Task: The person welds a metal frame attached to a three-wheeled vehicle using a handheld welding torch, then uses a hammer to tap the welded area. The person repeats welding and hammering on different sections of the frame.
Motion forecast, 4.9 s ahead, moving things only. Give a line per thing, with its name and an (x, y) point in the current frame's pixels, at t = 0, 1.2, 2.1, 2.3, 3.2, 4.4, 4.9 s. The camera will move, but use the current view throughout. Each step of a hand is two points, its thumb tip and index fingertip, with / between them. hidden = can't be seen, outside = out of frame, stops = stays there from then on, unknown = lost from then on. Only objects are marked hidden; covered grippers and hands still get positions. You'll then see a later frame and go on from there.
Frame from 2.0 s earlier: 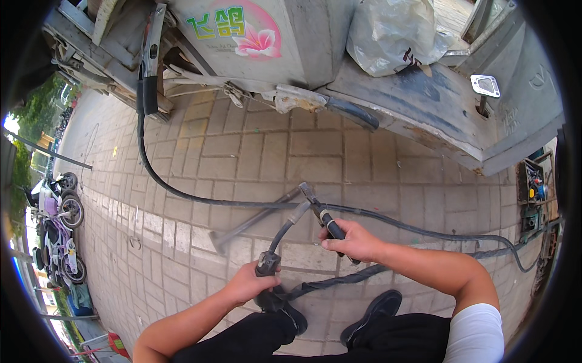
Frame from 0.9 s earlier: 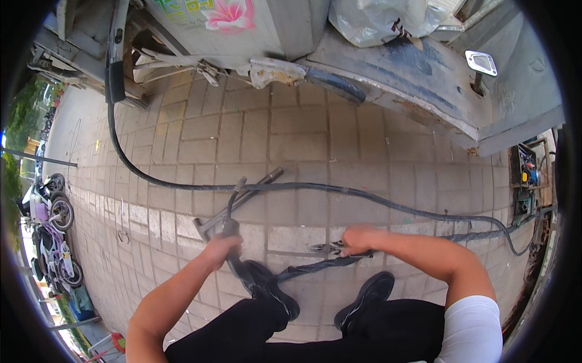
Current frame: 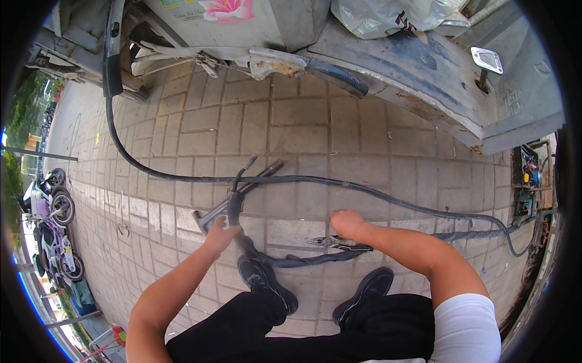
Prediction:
left hand: (238, 227)/(225, 218) (281, 242)/(280, 235) (270, 251)/(269, 247) (270, 243)/(269, 244) (272, 242)/(273, 235) (164, 291)/(161, 291) (116, 131)/(89, 123)
right hand: (339, 225)/(337, 221) (302, 234)/(304, 229) (309, 246)/(309, 245) (303, 244)/(304, 241) (290, 241)/(291, 238) (298, 228)/(297, 227) (307, 227)/(311, 223)

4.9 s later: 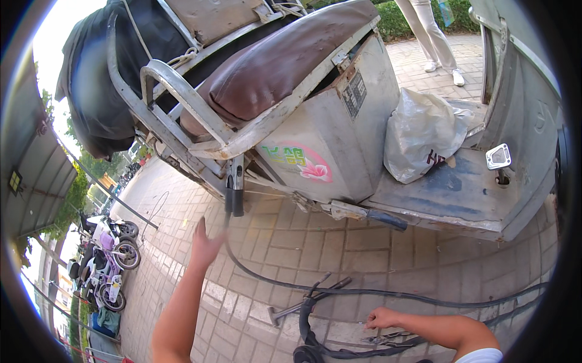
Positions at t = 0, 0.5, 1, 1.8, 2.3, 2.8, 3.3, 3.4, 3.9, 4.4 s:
metal ground clamp with black grips: (235, 184) (236, 179) (248, 225) (283, 246) (294, 297) (326, 313) stops
brown padded hinged seat: (282, 64) (282, 64) (282, 64) (282, 64) (282, 64) (299, 62) (293, 74) stops
left hand: (229, 236)/(204, 221) (251, 200)/(233, 199) (261, 257)/(247, 248) (271, 294)/(257, 267) (267, 207)/(253, 155) (265, 114)/(284, 74) (265, 132)/(285, 84) (265, 135)/(285, 86) (279, 117)/(287, 92) (282, 119)/(291, 92)
right hand: (362, 329)/(367, 327) (374, 330)/(377, 332) (341, 311)/(341, 313) (256, 279)/(255, 271) (300, 291)/(295, 293) (359, 208)/(366, 200) (352, 87)/(362, 73) (350, 86)/(359, 70) (347, 87)/(354, 73) (344, 87)/(355, 72)

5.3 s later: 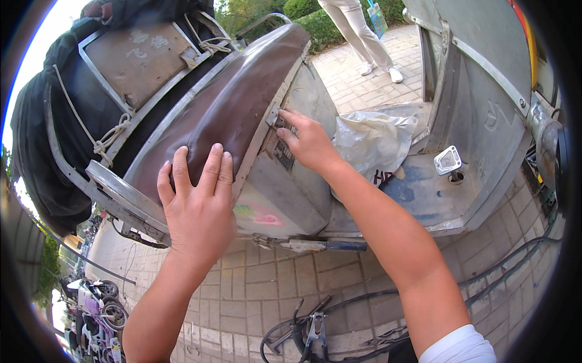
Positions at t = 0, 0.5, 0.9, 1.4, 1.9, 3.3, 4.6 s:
metal ground clamp with black grips: (317, 334) (317, 334) (317, 334) (317, 334) (320, 327) (261, 282) (268, 297)
brown padded hinged seat: (226, 113) (233, 101) (218, 113) stops
left hand: (217, 189)/(222, 159) (223, 174)/(231, 138) (230, 196)/(234, 156) (311, 341)/(302, 335) (324, 340)/(314, 332) (278, 323)/(253, 297) (287, 335)/(259, 316)
right hand: (280, 131)/(281, 110) (295, 127)/(294, 109) (309, 194)/(315, 191) (329, 217)/(335, 217) (347, 274)/(350, 267) (267, 284)/(267, 281) (271, 317)/(269, 308)

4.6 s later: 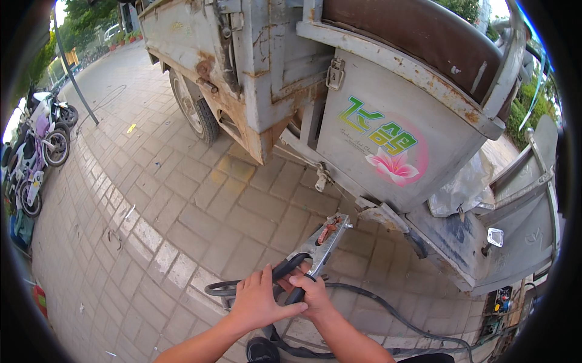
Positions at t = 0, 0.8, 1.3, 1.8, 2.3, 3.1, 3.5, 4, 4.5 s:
metal ground clamp with black grips: (315, 252) (292, 166) (300, 161) (304, 161) (302, 159) (301, 152) (309, 127) (310, 114) (310, 107)
left hand: (301, 309)/(263, 265) (279, 200)/(283, 202) (289, 191)/(298, 204) (292, 193)/(301, 204) (289, 192)/(299, 201) (299, 232)/(270, 195) (301, 217)/(246, 168) (297, 190)/(267, 165) (294, 176)/(265, 149)
right hand: (291, 278)/(288, 262) (276, 178)/(280, 191) (286, 175)/(291, 186) (290, 177)/(294, 190) (287, 178)/(289, 196) (282, 194)/(274, 200) (288, 179)/(269, 152) (288, 152)/(282, 141) (286, 139)/(281, 131)

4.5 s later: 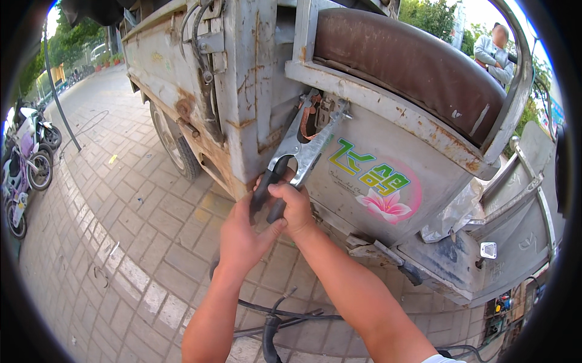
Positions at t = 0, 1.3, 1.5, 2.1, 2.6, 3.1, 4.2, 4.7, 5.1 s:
black welding torch: (271, 326) (271, 326) (271, 326) (271, 326) (269, 328) (404, 348) (500, 221) (502, 216) (498, 212)
metal ground clamp with black grips: (298, 152) (298, 159) (300, 158) (297, 172) stops
left hand: (283, 224)/(251, 195) (300, 238)/(259, 205) (301, 240)/(257, 203) (291, 248)/(241, 207) (270, 304)/(251, 277) (344, 324)/(336, 284) (545, 196)/(549, 147) unknown
right hand: (273, 186)/(268, 177) (285, 182)/(272, 183) (290, 181)/(276, 182) (331, 331)/(333, 321) (249, 338)/(269, 328) (366, 330)/(358, 340) (505, 199)/(493, 212) (506, 196)/(495, 207) (504, 192)/(493, 204)

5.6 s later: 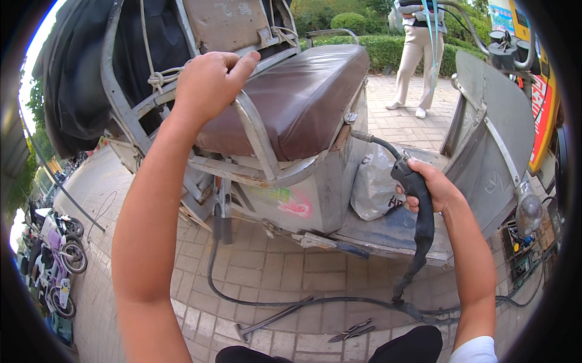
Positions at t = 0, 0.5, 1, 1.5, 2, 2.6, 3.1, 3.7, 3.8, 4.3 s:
black welding torch: (410, 180) (414, 179) (414, 177) (414, 179) (421, 171) (416, 176) (422, 170) (420, 165) (416, 163) (409, 172)
metal ground clamp with black grips: (222, 209) (222, 209) (225, 203) (226, 201) (229, 196) (229, 197) (226, 200) (228, 198) (227, 199) (219, 203)
left hand: (258, 55)/(239, 77) (237, 50)/(223, 64) (241, 227)/(217, 216) (241, 226)/(222, 219) (243, 225)/(215, 215) (242, 225)/(218, 217) (237, 227)/(211, 217) (242, 226)/(217, 215) (241, 228)/(215, 217) (235, 228)/(215, 222)
right hand: (411, 160)/(402, 177) (413, 160)/(406, 175) (414, 158)/(407, 176) (422, 154)/(412, 176) (424, 152)/(419, 179) (420, 158)/(415, 184) (416, 152)/(411, 167) (420, 151)/(418, 179) (419, 150)/(417, 178) (413, 152)/(405, 170)

